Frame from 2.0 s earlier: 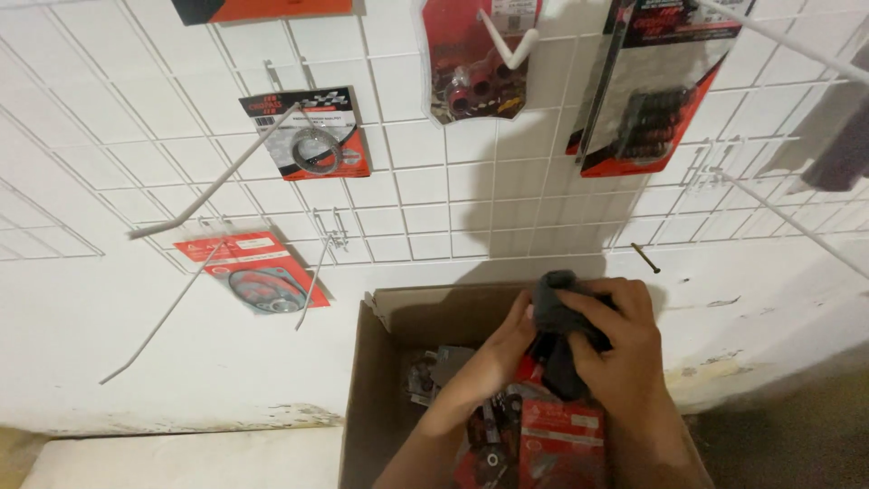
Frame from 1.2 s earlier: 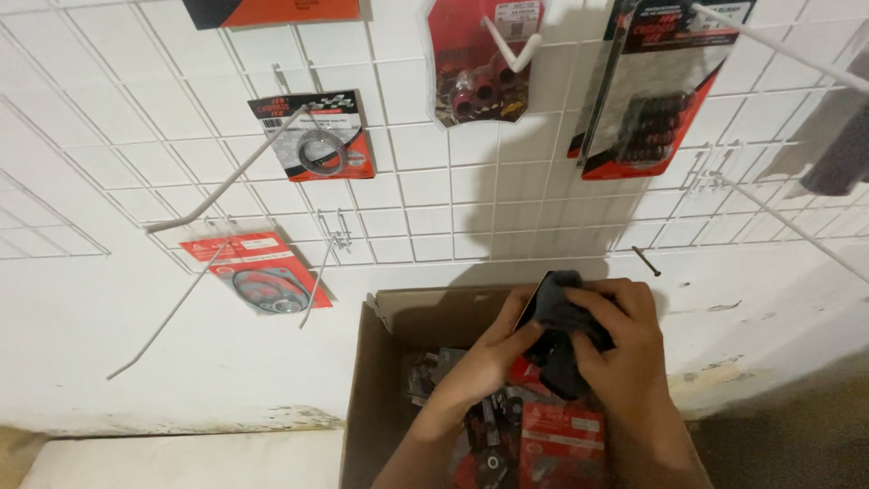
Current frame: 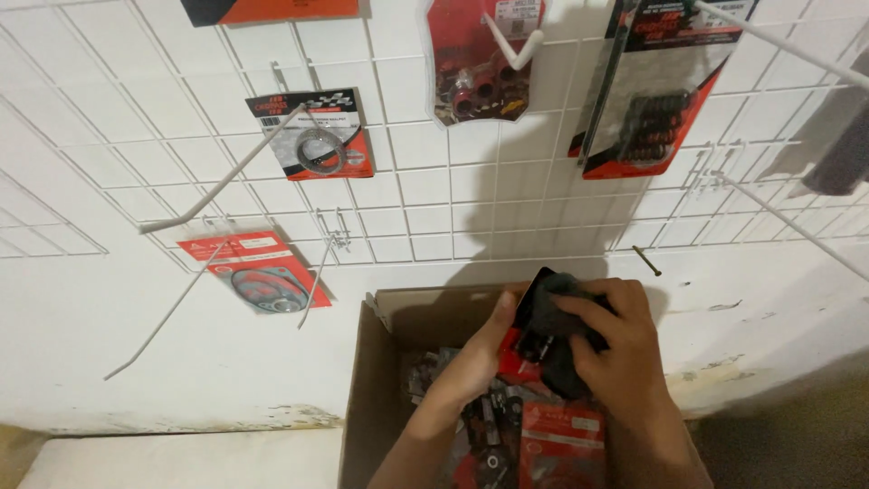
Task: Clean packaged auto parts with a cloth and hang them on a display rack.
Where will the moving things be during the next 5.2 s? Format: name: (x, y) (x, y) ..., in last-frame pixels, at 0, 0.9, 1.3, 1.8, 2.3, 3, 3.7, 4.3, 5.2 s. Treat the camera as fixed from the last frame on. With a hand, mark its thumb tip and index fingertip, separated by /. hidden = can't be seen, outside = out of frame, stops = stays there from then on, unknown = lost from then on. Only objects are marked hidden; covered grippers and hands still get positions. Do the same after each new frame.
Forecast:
dark gray cloth: (568, 334) (559, 333) (566, 330) (527, 367) (533, 362) (516, 366) (571, 346) (586, 326) (560, 323)
black and red blister pack with cream back: (531, 329) (528, 313) (533, 316) (520, 299) (521, 303) (482, 276) (518, 292) (540, 320) (531, 312)
left hand: (502, 292)/(546, 286) (511, 294)/(527, 270) (516, 298)/(534, 275) (482, 287)/(528, 262) (487, 288)/(530, 265) (459, 278)/(461, 241) (492, 287)/(498, 258) (528, 308)/(544, 284) (513, 294)/(532, 270)
right hand: (577, 341)/(562, 303) (568, 334)/(549, 301) (578, 335)/(552, 304) (541, 368)/(517, 334) (546, 365)/(523, 336) (532, 364)/(511, 327) (579, 339)/(569, 304) (601, 326)/(584, 292) (567, 340)/(544, 312)

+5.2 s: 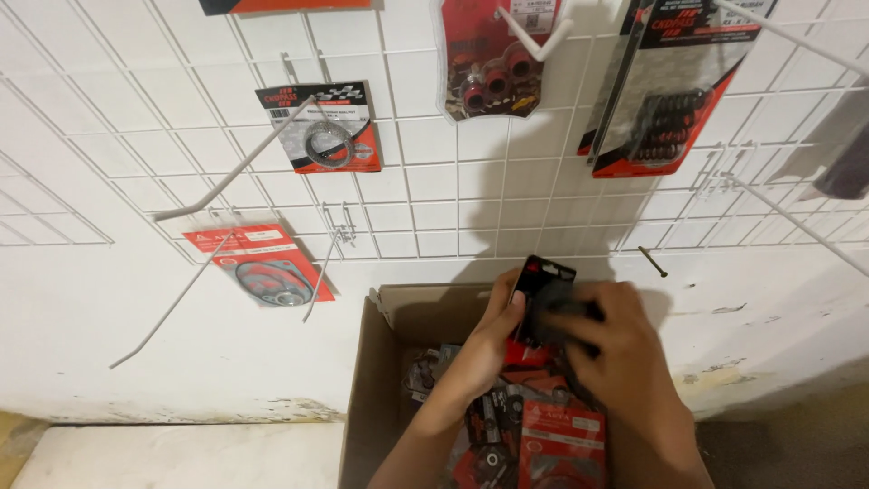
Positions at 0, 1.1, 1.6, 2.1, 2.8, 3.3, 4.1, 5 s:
dark gray cloth: (565, 323) (577, 312) (516, 333) (561, 310) (563, 316) (567, 317) (517, 325) (495, 379)
black and red blister pack with cream back: (536, 311) (527, 284) (508, 291) (534, 310) (538, 321) (539, 328) (488, 339) (496, 307)
left hand: (519, 293)/(538, 269) (506, 285)/(475, 249) (486, 282)/(495, 257) (521, 306)/(529, 268) (516, 312)/(546, 270) (524, 300)/(554, 279) (476, 284)/(518, 298) (444, 288)/(487, 278)
right hand: (572, 341)/(550, 311) (548, 317)/(568, 268) (504, 333)/(521, 284) (559, 301)/(582, 273) (564, 301)/(577, 275) (566, 299)/(581, 270) (501, 317)/(506, 285) (478, 373)/(467, 348)

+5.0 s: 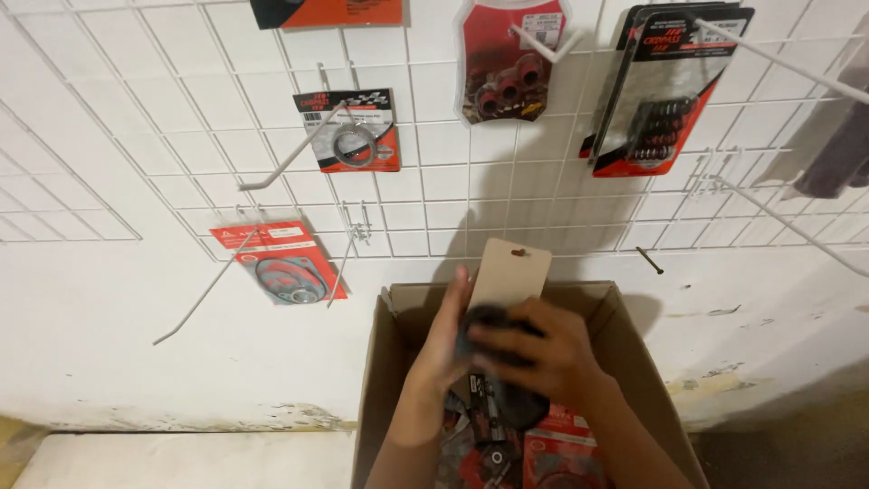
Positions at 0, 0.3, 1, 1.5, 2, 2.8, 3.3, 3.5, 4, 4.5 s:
dark gray cloth: (505, 359) (517, 326) (501, 341) (521, 325) (532, 327) (546, 315) (533, 324) (566, 302) (556, 311) (547, 318)
black and red blister pack with cream back: (505, 295) (498, 303) (488, 278) (470, 270) (490, 279) (518, 292) (544, 298) (531, 304) (532, 305) (531, 312)
left hand: (458, 275)/(495, 270) (472, 268)/(501, 266) (448, 259)/(493, 241) (434, 266)/(472, 235) (450, 273)/(491, 249) (481, 283)/(521, 263) (503, 296)/(536, 286) (496, 292)/(528, 288) (510, 289)/(538, 272) (526, 287)/(554, 273)
right hand: (488, 354)/(480, 329) (500, 310)/(502, 283) (489, 338)/(483, 313) (505, 322)/(509, 290) (516, 318)/(521, 288) (535, 295)/(549, 274) (525, 305)/(537, 279) (561, 281)/(577, 269) (557, 286)/(572, 271) (548, 295)/(565, 278)

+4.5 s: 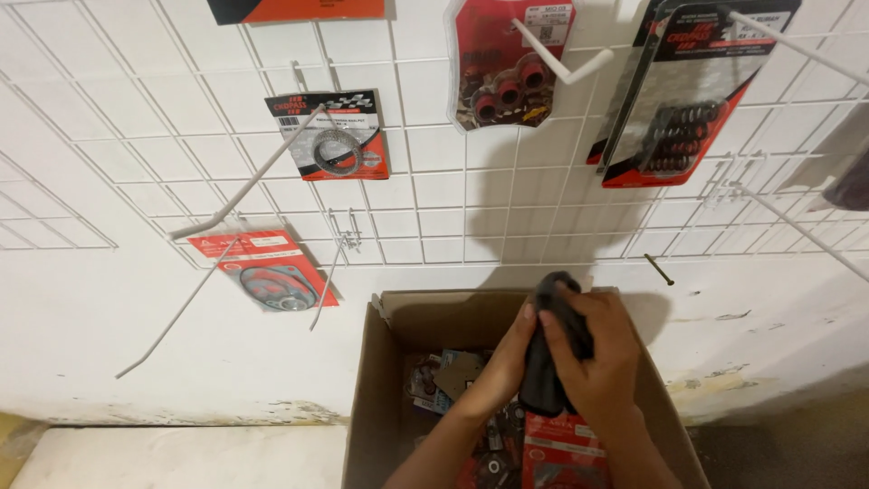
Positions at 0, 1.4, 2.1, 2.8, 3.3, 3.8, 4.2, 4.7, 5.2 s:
dark gray cloth: (551, 342) (546, 364) (538, 386) (574, 338) (566, 350) (555, 398) (569, 388) (525, 389) (567, 369)
black and red blister pack with cream back: (534, 333) (533, 326) (534, 329) (528, 338) (525, 324) (510, 311) (510, 309) (506, 299) (493, 300)
left hand: (529, 308)/(559, 288) (507, 301)/(545, 317) (518, 305)/(552, 290) (513, 303)/(544, 299) (495, 295)/(527, 299) (487, 298)/(511, 293) (481, 296)/(509, 288) (464, 283)/(515, 265) (449, 292)/(493, 259)
right hand: (553, 316)/(571, 298) (532, 353)/(527, 318) (528, 383)/(511, 355) (558, 331)/(566, 301) (547, 348)/(553, 320) (539, 391)/(526, 365) (550, 380)/(533, 351) (511, 386)/(505, 358) (537, 356)/(538, 329)

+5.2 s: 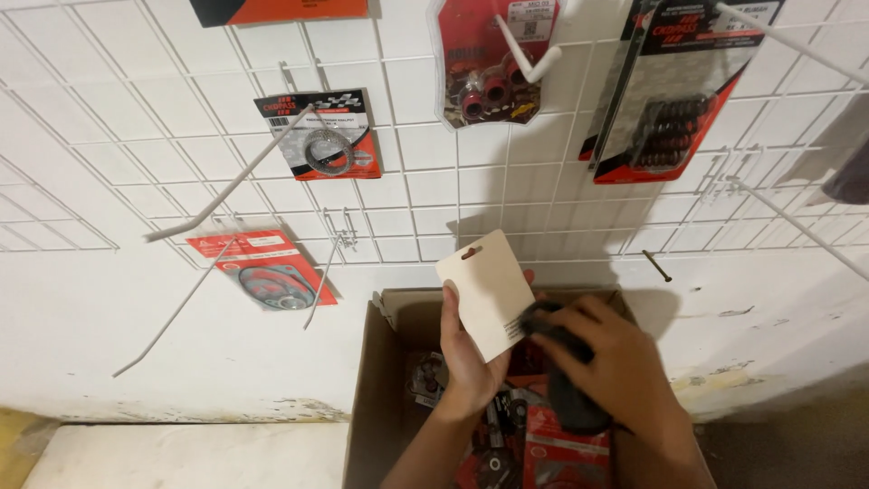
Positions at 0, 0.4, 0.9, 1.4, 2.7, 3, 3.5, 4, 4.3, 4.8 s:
dark gray cloth: (565, 364) (562, 349) (549, 347) (547, 352) (578, 328) (558, 342) (576, 336) (571, 339) (549, 352) (564, 341)
black and red blister pack with cream back: (490, 295) (503, 299) (524, 309) (540, 313) (538, 321) (535, 324) (520, 323) (517, 320) (520, 321) (524, 344)
left hand: (446, 288)/(490, 254) (461, 293)/(491, 254) (485, 297)/(526, 269) (499, 301)/(541, 290) (514, 302)/(543, 277) (518, 304)/(549, 278) (488, 285)/(514, 278) (484, 284)/(511, 283) (503, 292)/(539, 281) (516, 306)/(546, 301)
right hand: (535, 351)/(536, 324) (538, 333)/(542, 303) (538, 329)/(545, 301) (533, 334)/(542, 305) (573, 295)/(585, 280) (551, 314)/(562, 291) (554, 325)/(561, 297) (549, 336)/(550, 308) (529, 349)/(526, 316) (547, 337)/(545, 307)

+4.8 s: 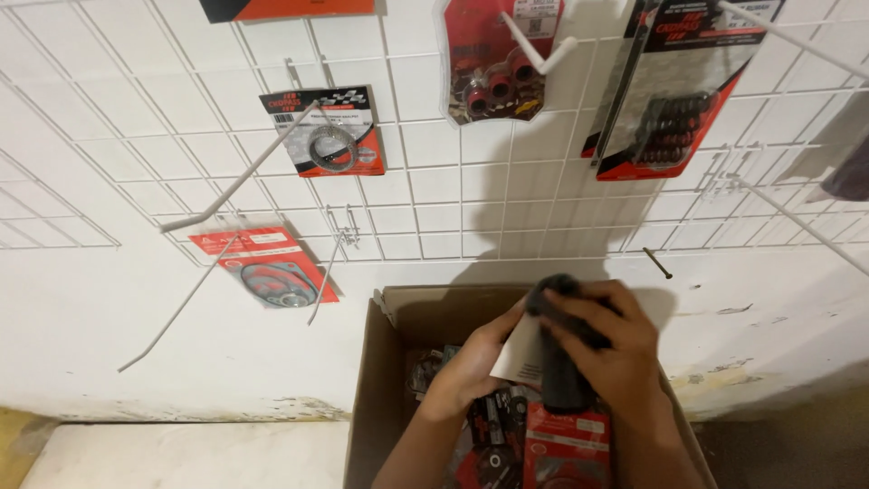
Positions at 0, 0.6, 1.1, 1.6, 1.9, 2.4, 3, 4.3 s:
dark gray cloth: (563, 341) (545, 409) (552, 377) (586, 332) (570, 354) (586, 330) (560, 322) (560, 323)
black and red blister pack with cream back: (524, 344) (553, 331) (533, 322) (523, 323) (517, 317) (522, 316) (530, 319) (532, 330)
left hand: (516, 306)/(545, 301) (532, 303)/(570, 300) (513, 302)/(556, 306) (501, 300)/(535, 297) (491, 293)/(530, 286) (489, 289)/(524, 281) (507, 313)/(530, 262) (512, 312)/(543, 280)
right hand: (547, 336)/(545, 307) (529, 406)/(506, 387) (528, 372)/(522, 345) (568, 327)/(570, 296) (557, 350)/(547, 322) (568, 326)/(569, 299) (551, 310)/(560, 282) (560, 308)/(571, 289)

